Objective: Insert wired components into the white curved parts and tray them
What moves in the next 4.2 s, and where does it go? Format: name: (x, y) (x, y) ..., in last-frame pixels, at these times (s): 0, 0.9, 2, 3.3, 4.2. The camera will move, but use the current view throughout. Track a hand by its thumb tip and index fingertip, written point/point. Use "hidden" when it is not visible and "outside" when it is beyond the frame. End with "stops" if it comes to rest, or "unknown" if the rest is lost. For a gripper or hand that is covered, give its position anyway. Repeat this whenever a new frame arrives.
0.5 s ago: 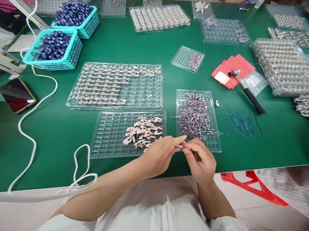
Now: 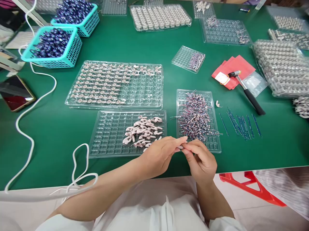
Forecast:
white curved part: (180, 147) (179, 148) (175, 137) (125, 81) hidden
left hand: (175, 149)/(190, 139) (176, 150)/(190, 140) (170, 142)/(178, 139) (127, 82)/(124, 84) (172, 135)/(176, 133)
right hand: (185, 151)/(183, 147) (184, 151)/(182, 148) (190, 149)/(187, 142) (192, 151)/(187, 147) (187, 131)/(187, 134)

